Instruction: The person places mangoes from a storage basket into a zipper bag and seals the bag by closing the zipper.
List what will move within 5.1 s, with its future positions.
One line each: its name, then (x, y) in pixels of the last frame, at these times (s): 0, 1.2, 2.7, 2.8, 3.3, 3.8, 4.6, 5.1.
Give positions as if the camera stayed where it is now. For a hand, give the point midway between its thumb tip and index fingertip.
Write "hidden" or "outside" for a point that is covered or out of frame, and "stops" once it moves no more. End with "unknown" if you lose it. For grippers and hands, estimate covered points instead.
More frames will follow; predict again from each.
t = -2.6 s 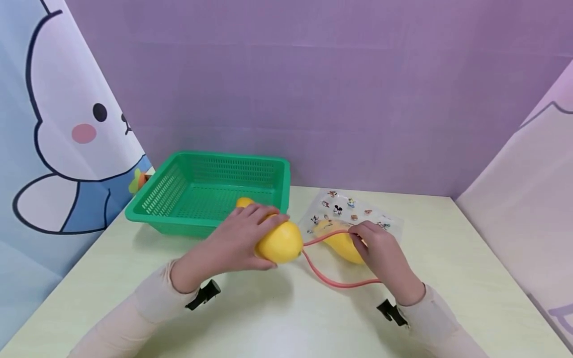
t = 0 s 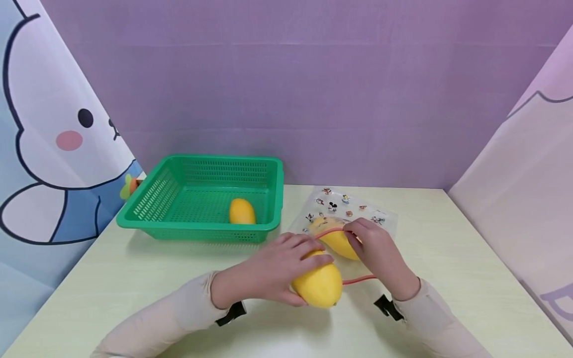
large yellow mango: (312, 276) (328, 289) (340, 279) (341, 277) (343, 271) (342, 266) (344, 263) (346, 261)
left hand: (319, 283) (337, 297) (347, 288) (347, 286) (346, 277) (345, 273) stops

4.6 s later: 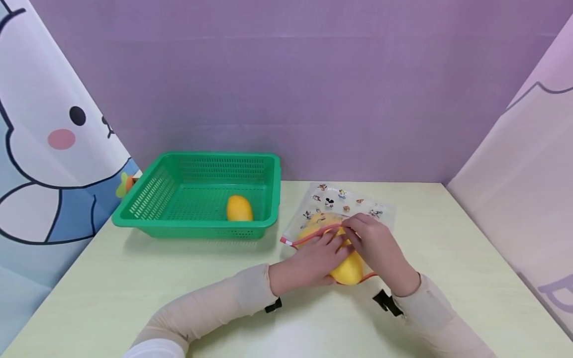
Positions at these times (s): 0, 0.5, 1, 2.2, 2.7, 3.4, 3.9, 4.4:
large yellow mango: (342, 258) (344, 256) (345, 253) (348, 244) stops
left hand: (345, 263) (345, 264) (348, 263) (349, 254) (349, 253) (349, 252) (351, 257) (350, 267)

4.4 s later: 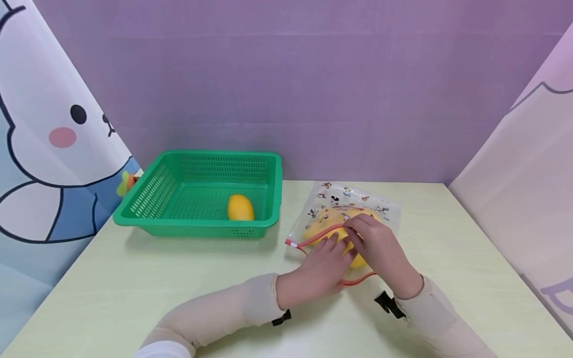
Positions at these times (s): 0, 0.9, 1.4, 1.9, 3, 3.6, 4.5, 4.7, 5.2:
left hand: (351, 268) (341, 278) (332, 272) (321, 261) (292, 226) (283, 220) (274, 211) (272, 210) (267, 207)

